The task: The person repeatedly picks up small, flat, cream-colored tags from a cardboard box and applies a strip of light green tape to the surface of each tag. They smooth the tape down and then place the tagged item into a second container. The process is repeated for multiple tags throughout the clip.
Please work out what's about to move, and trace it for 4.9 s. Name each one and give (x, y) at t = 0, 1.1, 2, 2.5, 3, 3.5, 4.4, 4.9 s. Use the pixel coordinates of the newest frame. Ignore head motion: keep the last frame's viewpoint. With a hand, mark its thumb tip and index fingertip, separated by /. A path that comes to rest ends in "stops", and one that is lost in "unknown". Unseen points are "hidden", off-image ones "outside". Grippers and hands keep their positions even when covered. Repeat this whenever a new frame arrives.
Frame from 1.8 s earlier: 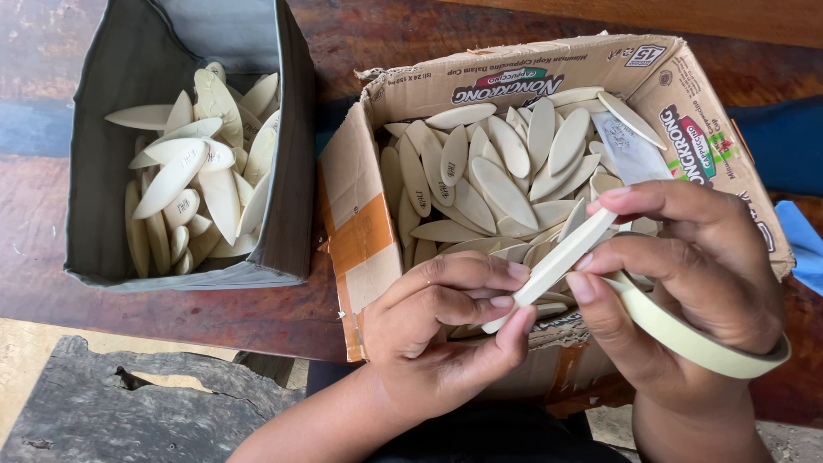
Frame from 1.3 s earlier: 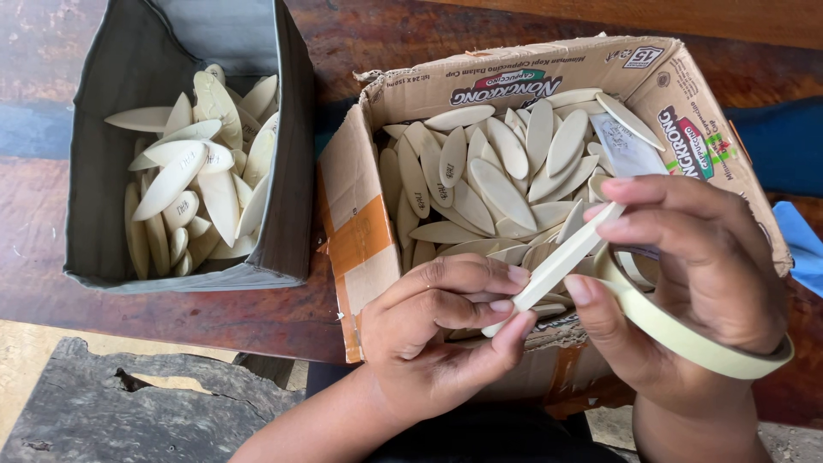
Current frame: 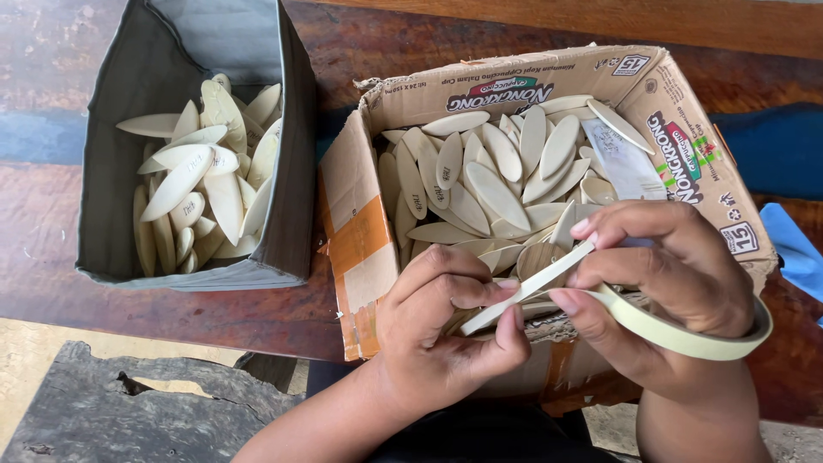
cream leaf-shaped flat tag: (530, 286) (529, 279) (539, 277) (528, 283) (526, 282) (526, 280) (513, 274) (515, 278)
light green tape roll: (682, 338) (674, 328) (709, 345) (688, 340) (686, 340) (686, 339) (680, 348) (681, 346)
left hand: (521, 302)/(503, 291) (521, 299)/(509, 283) (529, 290)/(536, 267) (530, 297)/(521, 278) (527, 296)/(522, 279) (522, 292)/(527, 265) (513, 289)/(503, 275) (516, 291)/(503, 279)
right hand: (563, 287)/(576, 277) (553, 278)/(585, 229) (579, 296)/(591, 272) (570, 276)/(581, 270) (566, 274)/(579, 264) (566, 274)/(608, 241) (550, 273)/(567, 268) (556, 268)/(570, 264)

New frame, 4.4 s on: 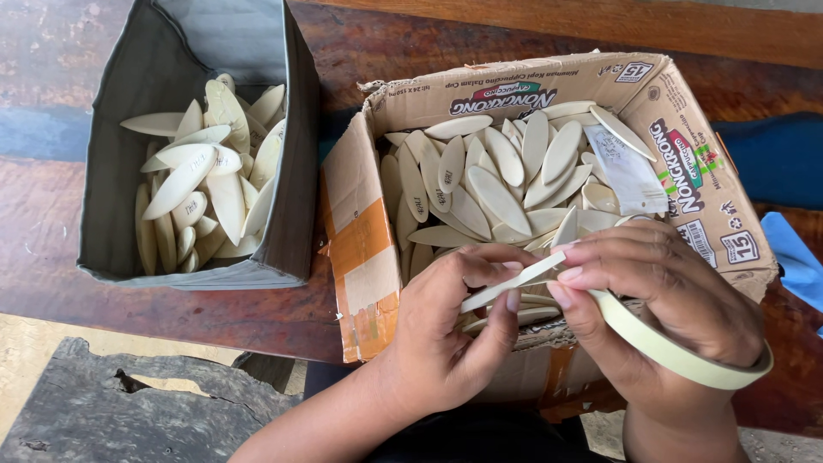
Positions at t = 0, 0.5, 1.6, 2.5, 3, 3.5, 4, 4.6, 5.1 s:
cream leaf-shaped flat tag: (514, 280) (516, 285) (521, 288) (506, 280) (497, 268) (495, 272) (490, 277) (491, 270) (497, 274)
light green tape roll: (682, 359) (682, 357) (693, 349) (675, 322) (663, 310) (649, 296) (634, 320) (642, 279) (599, 310)
left hand: (514, 296)/(505, 281) (518, 298)/(505, 286) (538, 297)/(530, 281) (524, 286)/(515, 271) (528, 272)/(518, 267) (527, 272)/(517, 275) (521, 268)/(511, 274) (492, 225)/(517, 214) (500, 251)/(492, 237)
right hand: (552, 281)/(569, 276) (558, 275)/(572, 272) (563, 293)/(580, 259) (558, 265)/(561, 264) (545, 260)/(551, 255) (546, 265)/(544, 263) (543, 273)/(541, 270) (583, 245)/(551, 238) (497, 300)/(504, 304)

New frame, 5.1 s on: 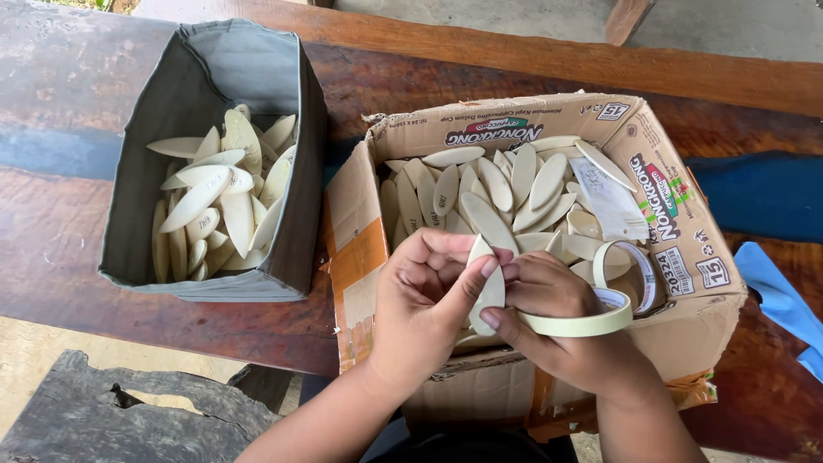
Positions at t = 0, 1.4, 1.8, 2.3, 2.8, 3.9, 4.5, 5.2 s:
cream leaf-shaped flat tag: (486, 288) (507, 283) (503, 309) (500, 296) (464, 270) (473, 284) (480, 285) (487, 291)
light green tape roll: (579, 323) (605, 315) (599, 324) (600, 317) (595, 298) (599, 316) (604, 310) (604, 344)
left hand: (488, 266)/(481, 254) (509, 285)/(504, 298) (492, 264)/(491, 316) (496, 271)/(523, 269) (458, 245)/(488, 245) (509, 281)/(505, 289) (513, 291)/(510, 290) (517, 294)/(522, 294)
right hand: (485, 312)/(493, 317) (510, 318)/(490, 317) (511, 340)/(476, 335) (516, 324)/(506, 332) (607, 276)/(521, 278) (578, 300)/(526, 246) (527, 286)/(523, 280) (528, 294)/(531, 294)

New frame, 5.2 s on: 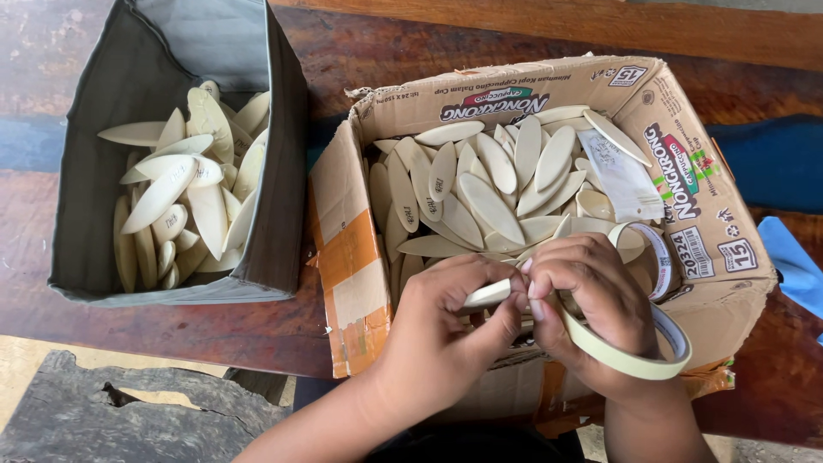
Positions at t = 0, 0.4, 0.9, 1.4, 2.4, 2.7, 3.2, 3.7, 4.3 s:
cream leaf-shaped flat tag: (489, 293) (475, 285) (454, 262) (470, 287) (464, 276) (465, 279) (527, 267) (518, 257) (512, 260)
light green tape roll: (622, 354) (618, 330) (662, 337) (646, 308) (642, 303) (620, 338) (682, 324) (652, 327) (652, 321)
left hand: (523, 298)/(528, 296) (517, 277)/(519, 298) (490, 258)/(493, 270) (522, 300)/(504, 307) (450, 246)/(498, 237) (437, 252)/(490, 222) (471, 268)/(504, 243) (481, 276)/(512, 247) (484, 278)/(519, 263)
right hand: (536, 297)/(538, 296) (537, 290)/(532, 269) (586, 298)/(581, 290) (579, 265)/(562, 278) (560, 268)/(558, 262) (533, 321)/(524, 324) (580, 286)/(572, 284) (528, 275)/(528, 270) (522, 270)/(532, 268)

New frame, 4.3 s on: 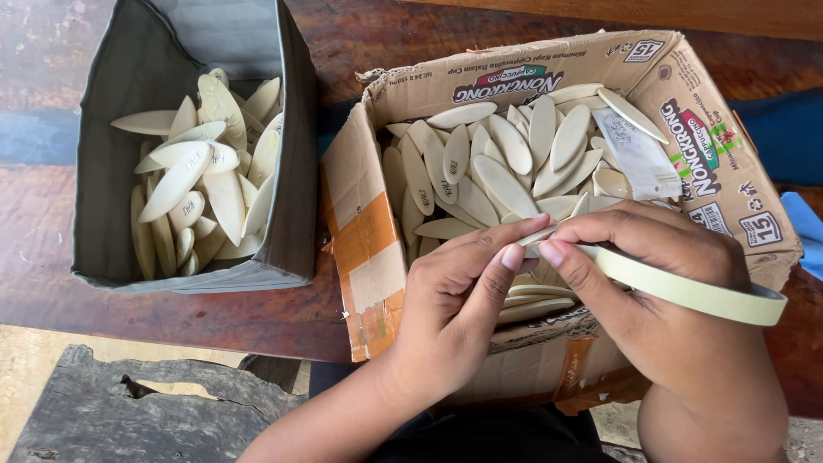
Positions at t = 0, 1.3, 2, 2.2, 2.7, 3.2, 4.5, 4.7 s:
light green tape roll: (689, 291) (680, 290) (679, 300) (679, 318) (673, 321) (672, 323) (669, 305) (671, 306)
left hand: (515, 252)/(548, 237) (519, 255)/(550, 241) (527, 259)/(545, 237) (518, 258)/(536, 235) (519, 267)/(536, 237) (515, 267)/(533, 236) (510, 276)/(520, 245) (511, 276)/(520, 245)
right hand: (550, 245)/(560, 243) (543, 243)/(554, 243) (539, 249)/(552, 249) (540, 263)/(554, 250) (540, 249)/(554, 259) (532, 247)/(548, 256) (541, 246)/(555, 249) (539, 242)/(554, 251)

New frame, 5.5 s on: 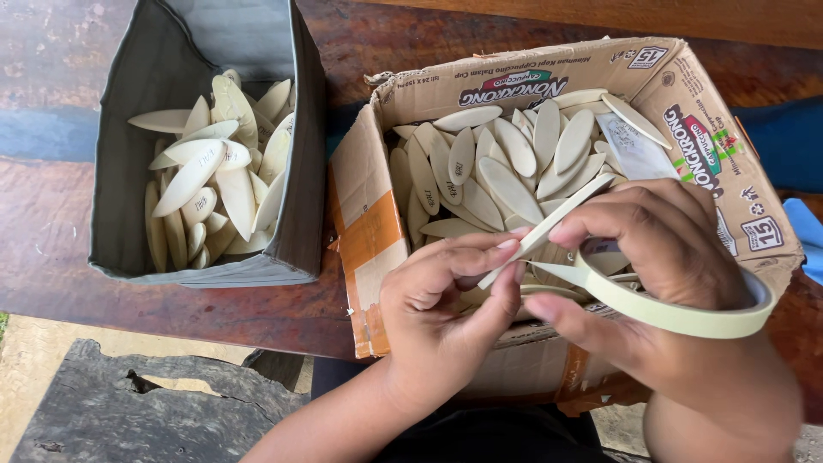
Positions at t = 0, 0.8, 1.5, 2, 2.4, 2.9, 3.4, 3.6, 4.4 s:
cream leaf-shaped flat tag: (547, 229) (557, 229) (558, 227) (526, 247) (532, 240) (528, 237) (523, 241) (527, 237) (530, 242)
light green tape roll: (674, 311) (688, 314) (680, 302) (665, 319) (672, 301) (679, 278) (693, 324) (685, 320) (677, 285)
left hand: (521, 272)/(517, 258) (529, 273)/(525, 264) (530, 274)/(526, 265) (524, 263)/(520, 242) (520, 256)/(515, 243) (516, 257)/(509, 247) (515, 257)/(508, 247) (514, 257)/(508, 247) (518, 264)/(510, 256)
right hand: (532, 306)/(562, 241) (556, 241)/(574, 239) (561, 241)/(583, 194) (542, 245)/(560, 211) (589, 346)/(571, 202) (552, 264)/(562, 231) (564, 263)/(571, 246) (547, 271)/(555, 246) (554, 231)/(568, 233)

